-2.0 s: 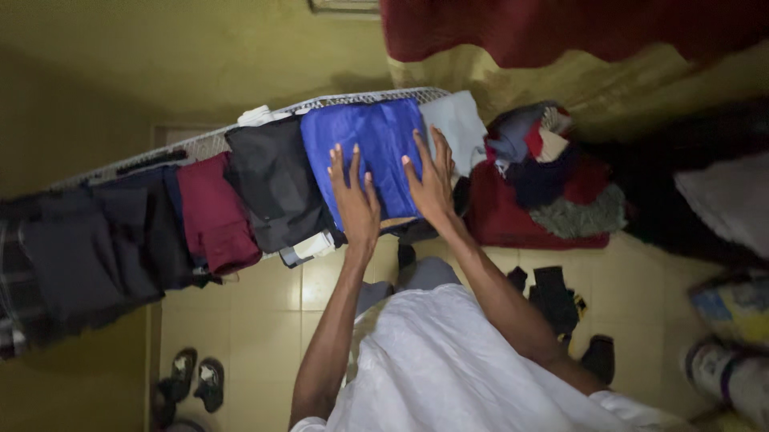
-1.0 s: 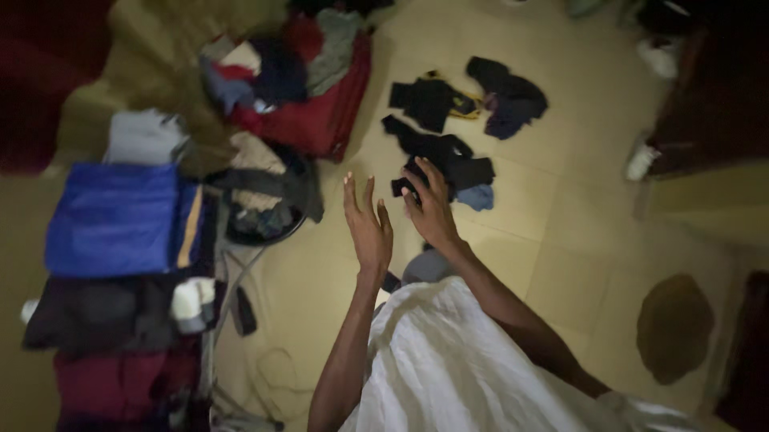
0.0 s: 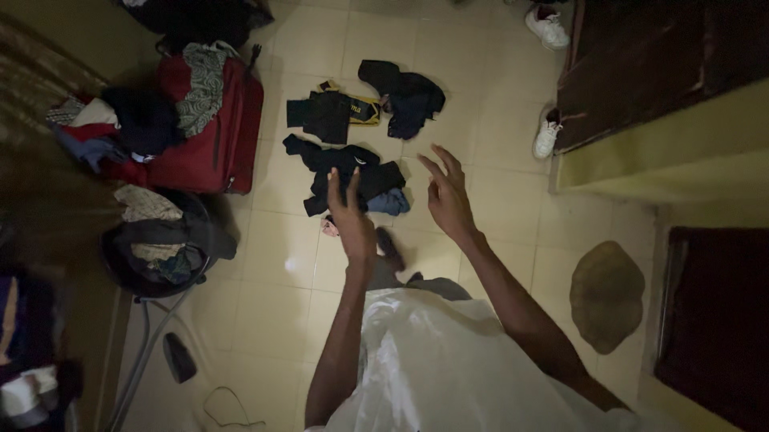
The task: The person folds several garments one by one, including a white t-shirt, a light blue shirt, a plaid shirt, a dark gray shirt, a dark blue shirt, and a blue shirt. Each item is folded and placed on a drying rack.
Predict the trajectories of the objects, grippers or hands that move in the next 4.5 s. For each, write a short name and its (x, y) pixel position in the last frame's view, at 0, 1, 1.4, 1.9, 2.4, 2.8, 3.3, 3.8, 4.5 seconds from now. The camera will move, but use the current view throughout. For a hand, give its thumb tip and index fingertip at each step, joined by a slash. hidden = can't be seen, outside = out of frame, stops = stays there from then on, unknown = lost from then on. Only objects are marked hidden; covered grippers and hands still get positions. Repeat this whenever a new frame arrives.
black hoodie with white logo: (342, 172) (342, 172) (342, 172) (323, 197) (338, 172) (340, 126) (333, 163) (353, 213) (274, 260)
left hand: (359, 214)/(355, 170) (353, 115)/(328, 98) (362, 170)/(345, 170) (380, 178)/(376, 177) (370, 169)/(356, 176) (355, 126)/(320, 160) (327, 150)/(348, 165) (325, 279)/(326, 260) (319, 366)/(341, 346)
right hand: (432, 183)/(418, 157) (369, 77)/(344, 71) (341, 128)/(326, 129) (311, 158)/(307, 154) (326, 132)/(322, 132) (291, 66)/(286, 72) (254, 100)/(245, 106) (361, 146)/(333, 151) (204, 214)/(188, 211)

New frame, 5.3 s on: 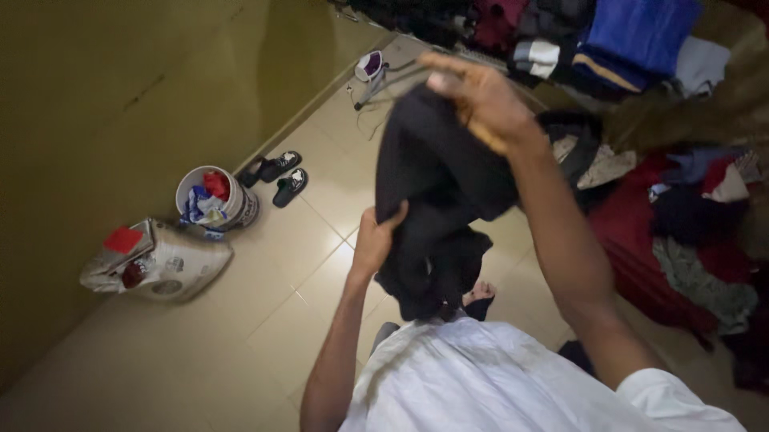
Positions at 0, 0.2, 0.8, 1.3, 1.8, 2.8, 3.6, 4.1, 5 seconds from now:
black hoodie with white logo: (435, 192) (428, 191) (391, 128) (415, 130) (417, 132) (432, 150) (409, 144) (385, 162) (438, 102)
left hand: (412, 201)/(413, 207) (402, 151)/(415, 152) (364, 90)/(363, 89) (335, 117)/(317, 113) (327, 81)/(332, 75) (359, 72)/(356, 68) (299, 71)/(317, 93) (401, 81)/(404, 59) (390, 80)/(396, 56)
right hand: (450, 89)/(445, 75) (509, 66)/(510, 54) (460, 156)/(458, 146) (484, 107)/(487, 93) (512, 142)/(522, 128) (527, 139)/(533, 132) (563, 163)/(535, 153) (398, 123)/(401, 107) (469, 51)/(485, 37)

